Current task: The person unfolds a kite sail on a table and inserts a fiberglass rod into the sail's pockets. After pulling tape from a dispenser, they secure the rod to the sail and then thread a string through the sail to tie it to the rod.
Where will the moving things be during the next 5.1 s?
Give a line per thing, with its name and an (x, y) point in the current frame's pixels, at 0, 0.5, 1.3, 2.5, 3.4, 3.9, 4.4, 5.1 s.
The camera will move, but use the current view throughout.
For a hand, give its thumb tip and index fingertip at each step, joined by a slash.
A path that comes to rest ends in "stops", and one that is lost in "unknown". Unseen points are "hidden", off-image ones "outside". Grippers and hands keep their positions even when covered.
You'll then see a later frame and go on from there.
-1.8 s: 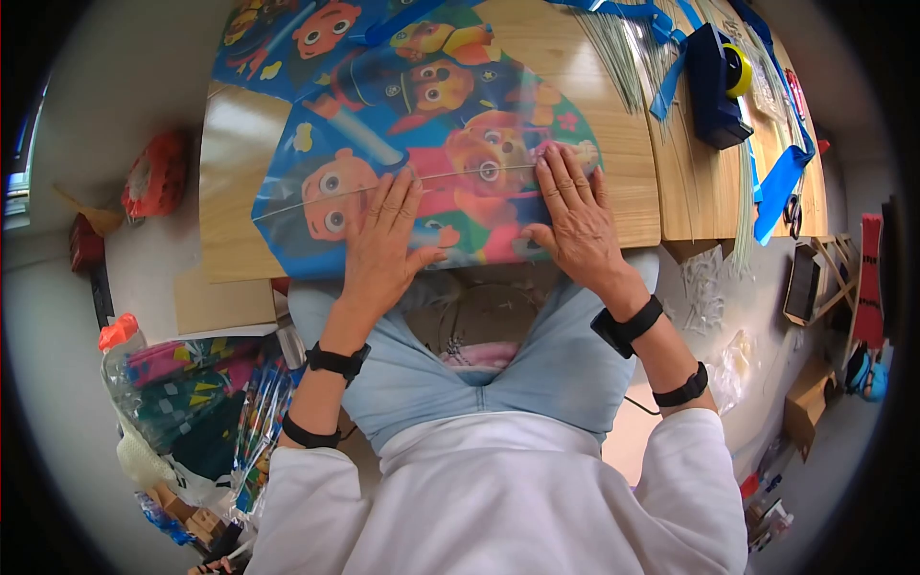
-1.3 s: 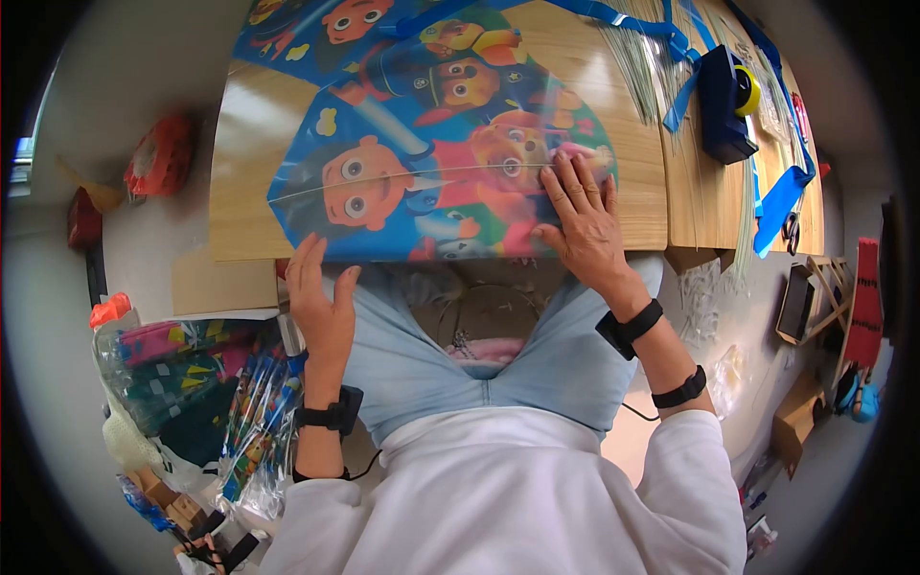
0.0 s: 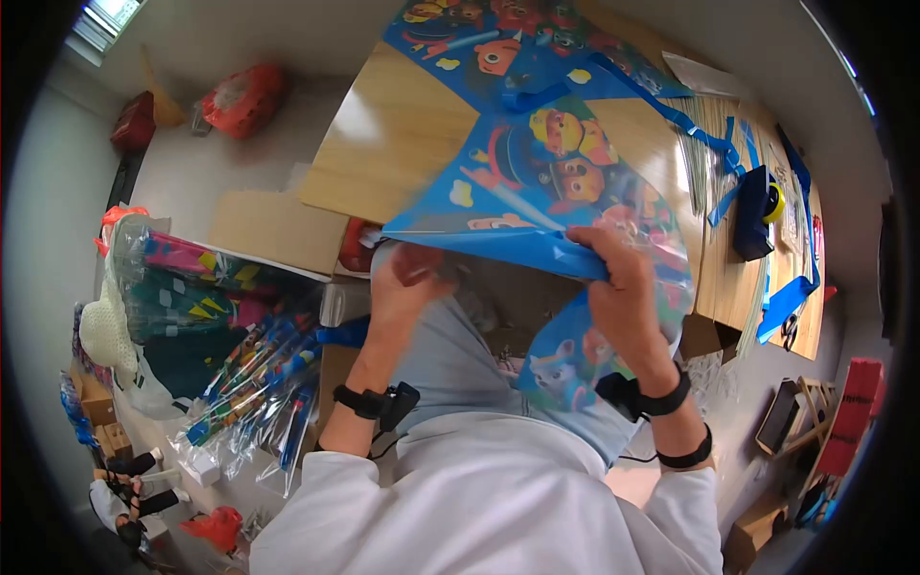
blue cartoon-print kite sail: (539, 237) (656, 272) (560, 244) (570, 244) (571, 242) (571, 242) (571, 242) (554, 247)
left hand: (447, 280)/(432, 240) (446, 153)/(449, 110) (471, 133)/(465, 122) (560, 292)/(580, 229) (567, 290)/(585, 228) (563, 285)/(584, 229) (591, 116)/(586, 98) (580, 100)/(579, 93)
right hand: (597, 275)/(574, 234) (838, 209)/(821, 176) (692, 194)/(697, 199) (645, 320)/(671, 277) (793, 247)/(790, 248) (784, 273)/(777, 273) (778, 263)/(776, 267) (776, 263)/(775, 265)

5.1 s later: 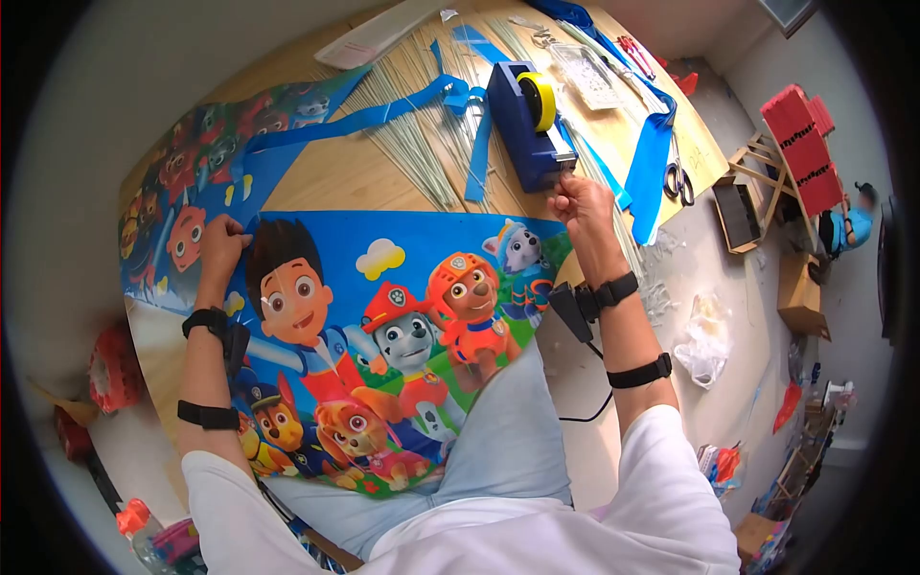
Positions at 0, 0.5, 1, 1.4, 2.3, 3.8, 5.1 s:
blue cartoon-print kite sail: (348, 354) (344, 358) (314, 358) (300, 364) (284, 368) (254, 378) (185, 303)
small piece of clear tape: (562, 174) (525, 202) (207, 142) (207, 161) (206, 153) (197, 178) hidden
left hand: (243, 238)/(237, 233) (246, 219)/(243, 213) (221, 188)/(223, 176) (214, 187)/(217, 176) (204, 175)/(207, 169) (201, 192)/(195, 192) (161, 356)/(161, 330)
right hand: (562, 174)/(562, 179) (528, 200)/(531, 206) (231, 129)/(230, 134) (214, 136)/(207, 146) (206, 140)/(213, 136) (193, 180)/(215, 174) (181, 228)/(184, 195)

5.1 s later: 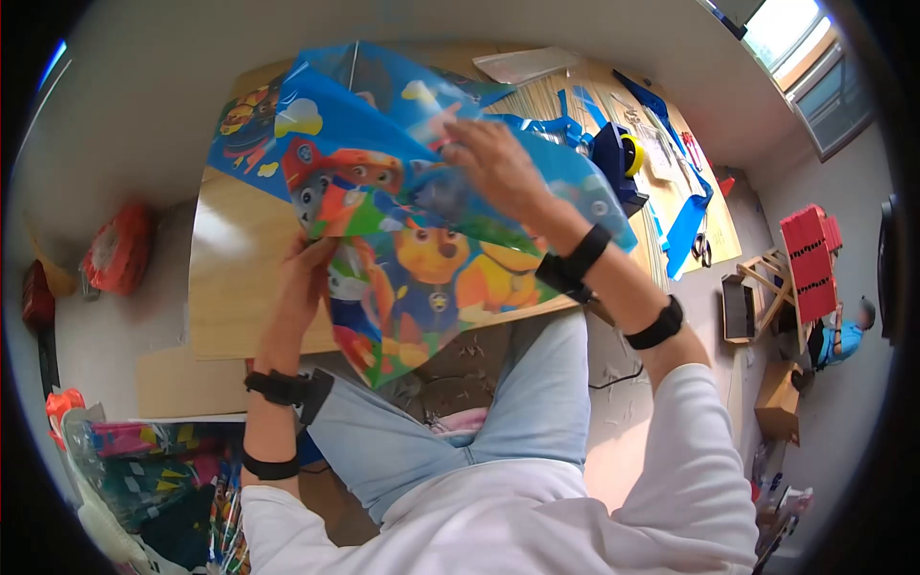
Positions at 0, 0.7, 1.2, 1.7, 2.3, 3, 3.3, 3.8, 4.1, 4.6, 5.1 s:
blue cartoon-print kite sail: (402, 208) (361, 238) (392, 230) (371, 240) (364, 237) (371, 235) (371, 229) (370, 234) (374, 237) (380, 240) (388, 235)
thin pale fiberglass rod: hidden hidden hidden (605, 197) (603, 240) (570, 210) (584, 211) (516, 193) (493, 224) (488, 251) (491, 246)
short blue ribbon strip: hidden (586, 175) (586, 175) (586, 175) (585, 169) (521, 169) (522, 167) (462, 116) (456, 111) stops
left hand: (331, 241)/(336, 219) (226, 250)/(217, 236) (391, 298)/(385, 259) (432, 307)/(412, 244) (441, 284)/(423, 236) (439, 296)/(422, 248) (448, 287)/(437, 247) (438, 286)/(430, 252) (450, 275)/(448, 245) (475, 255)/(488, 240) (480, 241)/(485, 237)
right hand: (447, 156)/(448, 134) (460, 238)/(470, 205) (611, 228)/(616, 229) (621, 239)/(624, 239) (625, 273)/(626, 272) (599, 258)/(599, 256) (614, 265)/(613, 265) (562, 247)/(560, 249) (546, 294)/(543, 291) (556, 311)/(561, 304) (546, 314)/(555, 314)

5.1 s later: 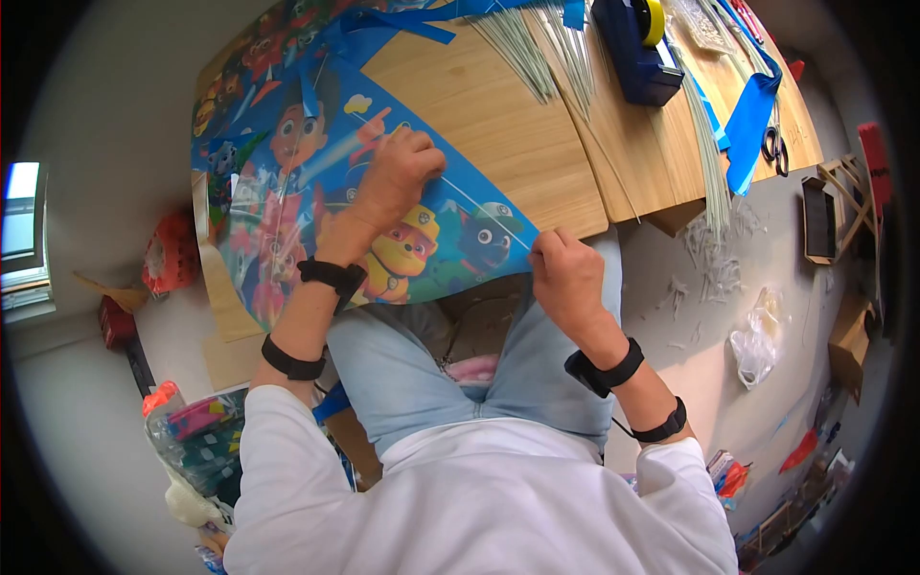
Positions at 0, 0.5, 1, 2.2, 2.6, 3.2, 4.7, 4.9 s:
blue cartoon-print kite sail: (313, 201) (311, 201) (321, 190) (338, 182) (339, 181) (314, 187) stops
thin pale fiberglass rod: (443, 178) (444, 163) (453, 154) (476, 149) (476, 148) (459, 141) stops
left hand: (433, 173)/(435, 168) (420, 173)/(393, 130) (491, 198)/(499, 188) (514, 198)/(521, 196) (518, 196)/(522, 194) (515, 202)/(518, 195) (427, 136)/(429, 126) (428, 137)/(428, 126)
right hand: (535, 255)/(545, 256) (539, 250)/(549, 253) (550, 268)/(558, 239) (550, 274)/(562, 235) (550, 274)/(562, 236) (539, 213)/(548, 214) stops

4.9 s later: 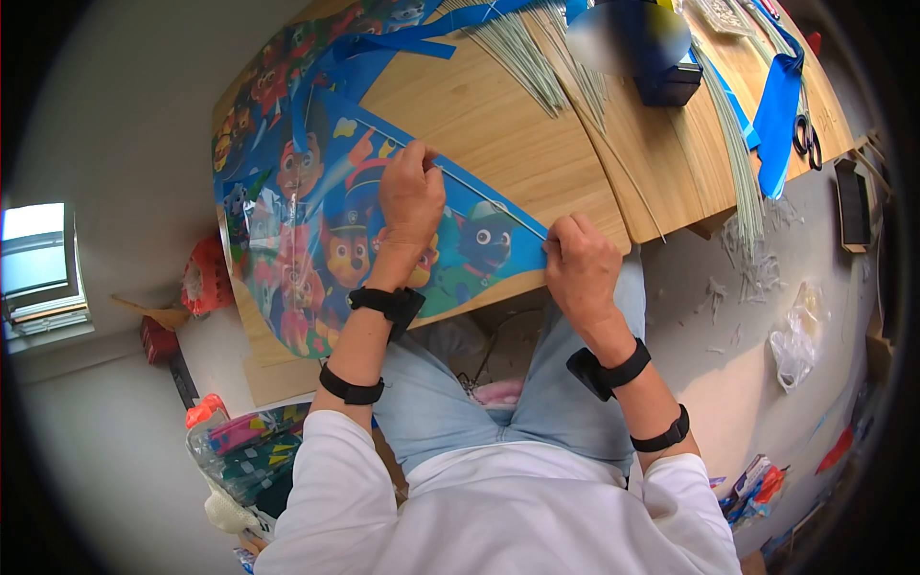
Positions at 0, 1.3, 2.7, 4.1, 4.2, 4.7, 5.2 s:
thin pale fiberglass rod: hidden hidden (582, 38) (581, 36) (580, 39) (586, 29) (372, 174)
left hand: (431, 166)/(429, 155) (433, 168)/(430, 158) (430, 293)/(423, 285) (430, 305)/(424, 297) (432, 304)/(425, 295) (430, 306)/(424, 298) (380, 209)/(405, 185)
right hand: (555, 238)/(561, 243) (573, 243)/(576, 243) (609, 77)/(615, 76) (609, 71)/(617, 67) (608, 78)/(615, 73) (613, 67)/(617, 75) (545, 309)/(553, 313)

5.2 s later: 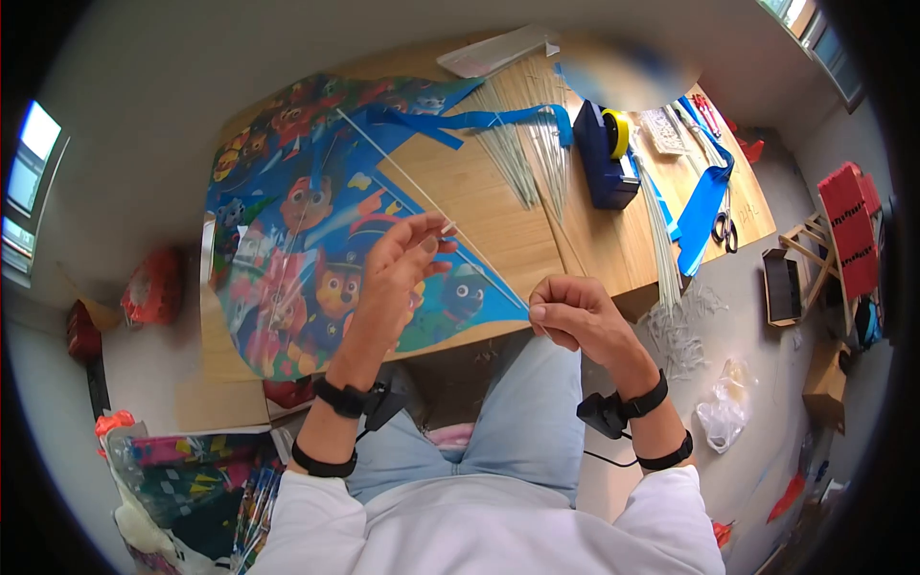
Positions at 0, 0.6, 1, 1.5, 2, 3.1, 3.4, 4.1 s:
thin pale fiberglass rod: (436, 208) (445, 282) (456, 293) (478, 294) (559, 298) (666, 342) (650, 326) (517, 125)
left hand: (434, 233)/(447, 224) (439, 279)/(438, 282) (443, 282)/(443, 285) (469, 288)/(470, 292) (555, 283)/(554, 289) (661, 331)/(658, 336) (649, 318)/(647, 321) (521, 140)/(523, 130)
right hand: (534, 309)/(536, 316) (552, 386)/(548, 379) (614, 276)/(608, 268) (631, 169)/(632, 172) (672, 226)/(670, 228) (667, 466)/(668, 462) (667, 466)/(669, 461) (654, 457)/(655, 453)

